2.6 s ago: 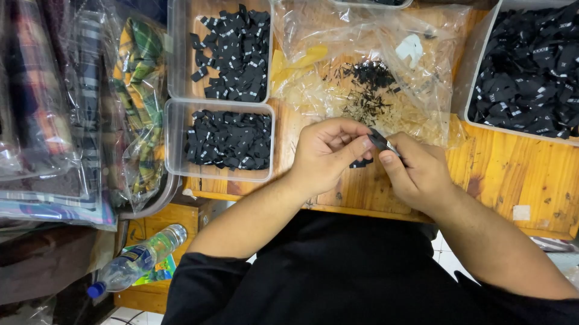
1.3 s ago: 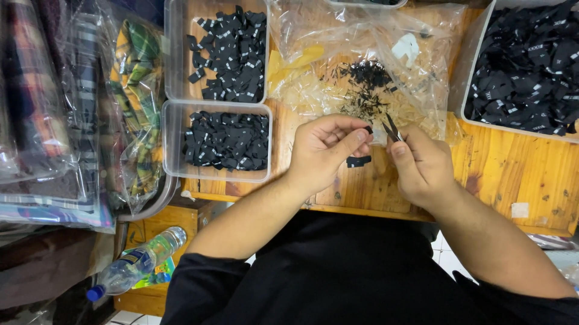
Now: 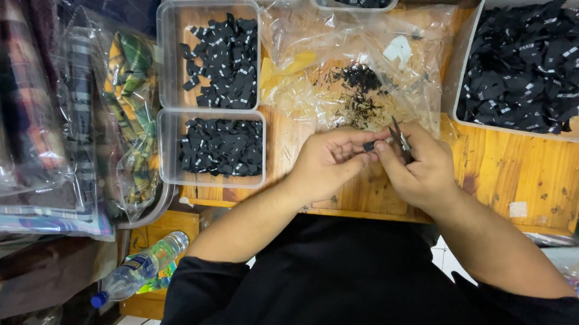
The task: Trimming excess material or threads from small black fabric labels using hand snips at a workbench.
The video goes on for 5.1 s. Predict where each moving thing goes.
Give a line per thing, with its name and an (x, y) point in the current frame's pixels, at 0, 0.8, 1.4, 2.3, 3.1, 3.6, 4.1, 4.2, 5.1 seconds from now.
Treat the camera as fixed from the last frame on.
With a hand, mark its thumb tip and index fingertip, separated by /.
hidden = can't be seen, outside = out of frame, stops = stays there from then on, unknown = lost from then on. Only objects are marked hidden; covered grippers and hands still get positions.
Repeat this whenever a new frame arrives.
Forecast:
metal thread snips: (403, 144) (412, 143) (402, 147) (407, 148) (403, 152) (376, 149) stops
small black fabric label: (370, 145) (373, 145) (369, 145) (373, 155) (365, 144) (356, 140) stops
left hand: (371, 156)/(383, 133) (367, 150)/(369, 132) (363, 145)/(363, 134) (373, 162)/(367, 125) (363, 149)/(364, 137) (352, 142)/(355, 135) (355, 147)/(356, 139) stops
right hand: (382, 141)/(382, 135) (387, 141)/(390, 136) (375, 151)/(378, 147) (381, 149)/(378, 146) (380, 153)/(378, 148) (374, 154)/(367, 156) (372, 156)/(368, 161) (371, 157)/(368, 163) (375, 154)/(372, 166)

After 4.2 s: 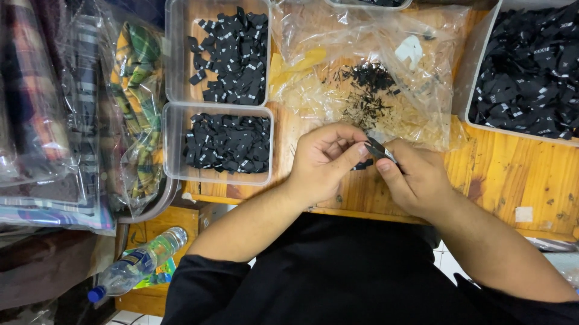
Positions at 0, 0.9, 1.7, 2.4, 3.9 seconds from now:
small black fabric label: (366, 143) (369, 143) (368, 144) (368, 146) (360, 132)
left hand: (365, 146)/(367, 138) (366, 147)/(366, 139) (367, 149)/(367, 143) (367, 147)/(366, 142) (353, 134)/(354, 124)

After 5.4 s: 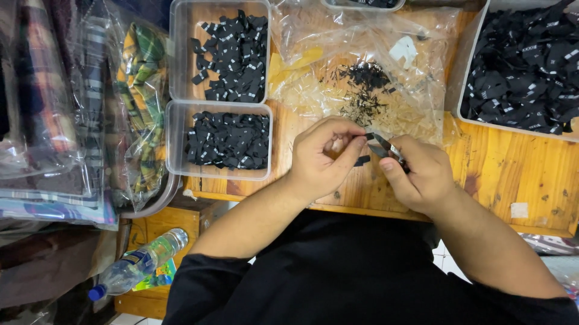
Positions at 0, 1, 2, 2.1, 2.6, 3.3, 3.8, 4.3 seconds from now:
metal thread snips: (389, 152) (405, 144) (400, 152) (399, 152) (400, 148) (390, 150) (397, 148) (393, 157)
small black fabric label: (365, 159) (365, 159) (365, 159) (365, 159) (365, 159) (365, 159) (358, 145) (372, 140)
left hand: (365, 136)/(365, 129) (359, 135)/(365, 124) (306, 185)/(309, 180) (272, 160)/(281, 162) (239, 116)/(240, 95) (353, 165)/(357, 156) (355, 163)/(354, 160) (365, 145)/(371, 139)
right hand: (385, 155)/(387, 155) (403, 146)/(396, 149) (392, 164)/(390, 151) (391, 163)/(389, 150) (391, 157)/(389, 146) (381, 152)/(383, 141) (391, 151)/(386, 134) (398, 165)/(375, 167)

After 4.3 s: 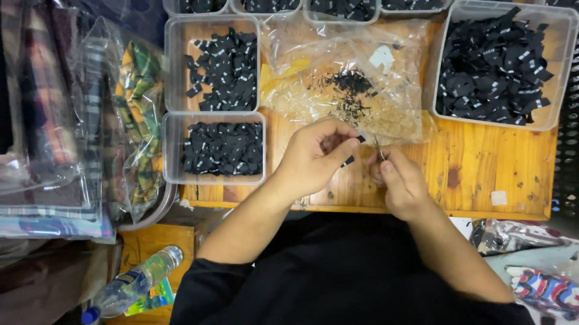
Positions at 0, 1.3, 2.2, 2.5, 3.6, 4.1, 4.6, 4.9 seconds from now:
metal thread snips: (381, 153) (372, 156) (369, 156) (369, 156) (371, 155) stops
small black fabric label: (360, 139) (363, 148) (360, 148) (359, 148) (360, 149) (347, 139) stops
left hand: (354, 141)/(359, 136) (362, 147)/(364, 145) (360, 145)/(364, 145) (359, 145)/(362, 143) (358, 145)/(360, 140) (351, 141)/(358, 127) (345, 136)/(345, 129) (343, 137)/(343, 131)
right hand: (386, 161)/(365, 165) (375, 160)/(366, 168) (372, 161)/(365, 172) (373, 162)/(363, 170) (377, 155)/(367, 169) (380, 158)/(369, 167) (379, 157)/(368, 167) (376, 157)/(365, 167)

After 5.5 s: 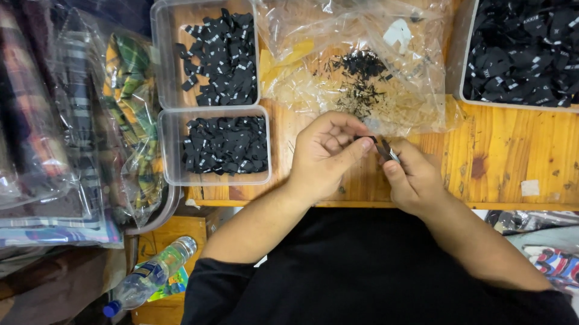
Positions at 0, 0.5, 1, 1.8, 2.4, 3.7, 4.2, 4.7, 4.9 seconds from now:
metal thread snips: (389, 153) (386, 155) (386, 158) (385, 156) (380, 152) (391, 132) (389, 140) stops
small black fabric label: (372, 140) (372, 144) (375, 149) (374, 148) (369, 144) (365, 132) (357, 147) hidden hidden
left hand: (369, 141)/(363, 126) (368, 148)/(362, 137) (373, 153)/(365, 130) (374, 152)/(366, 126) (369, 148)/(361, 123) (354, 130)/(355, 112) (353, 151)/(349, 131) (218, 100)/(221, 92) (237, 101)/(226, 77)
right hand: (382, 157)/(374, 162) (387, 161)/(379, 166) (385, 162)/(380, 169) (385, 159)/(381, 169) (383, 155)/(378, 167) (401, 139)/(380, 155) (395, 148)/(380, 154) stops

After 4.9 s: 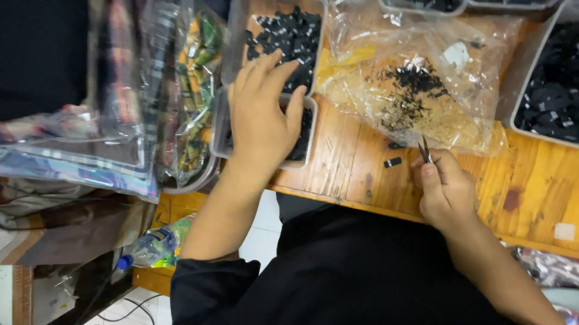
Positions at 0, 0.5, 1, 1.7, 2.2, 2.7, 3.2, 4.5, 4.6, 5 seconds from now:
metal thread snips: (427, 153) (430, 157) (433, 160) (440, 174) (440, 174) (434, 169) (433, 161) (419, 173) stops
small black fabric label: (396, 145) (396, 145) (398, 150) (404, 171) (403, 169) (405, 160) (414, 161) (405, 169) stops
left hand: (299, 88)/(295, 65) (396, 150)/(397, 145) (396, 149)/(395, 149) (405, 170)/(408, 168) (406, 165)/(408, 156) (405, 158)/(405, 145) (420, 159)/(421, 150) (409, 167)/(398, 151) (407, 167)/(395, 148) (407, 168)/(393, 146)
right hand: (429, 164)/(419, 164) (430, 164)/(413, 168) (436, 168)/(418, 170) (417, 170)/(417, 167) (418, 170)/(420, 162) (439, 174)/(411, 172) (439, 167)/(418, 174) (423, 177)/(414, 187) stops

